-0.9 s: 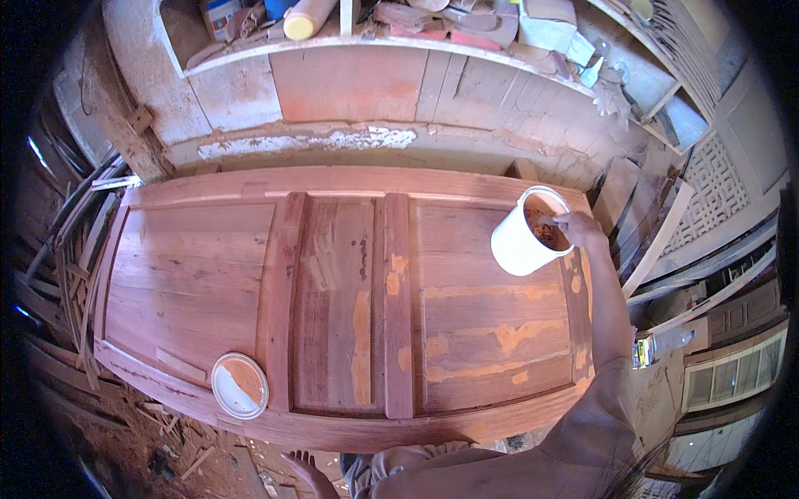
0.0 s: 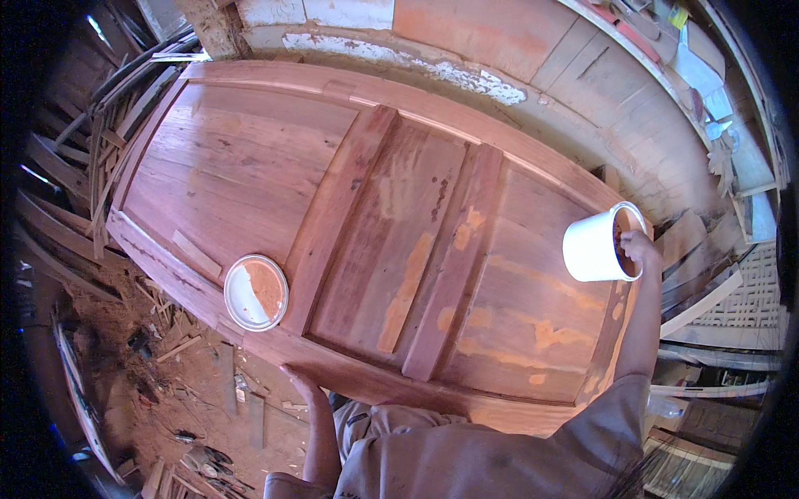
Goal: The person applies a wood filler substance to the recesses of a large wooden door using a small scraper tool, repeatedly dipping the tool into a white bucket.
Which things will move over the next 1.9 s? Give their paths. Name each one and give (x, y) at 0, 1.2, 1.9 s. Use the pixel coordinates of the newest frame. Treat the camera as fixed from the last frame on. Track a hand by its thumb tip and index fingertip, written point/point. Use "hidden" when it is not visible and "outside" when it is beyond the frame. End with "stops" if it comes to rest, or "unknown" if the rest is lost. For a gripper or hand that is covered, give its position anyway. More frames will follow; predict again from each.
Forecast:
left hand: (282, 366)/(290, 360) (274, 351)/(280, 356) (273, 351)/(281, 357)
right hand: (628, 240)/(626, 240) (459, 284)/(448, 269) (457, 274)/(443, 263)

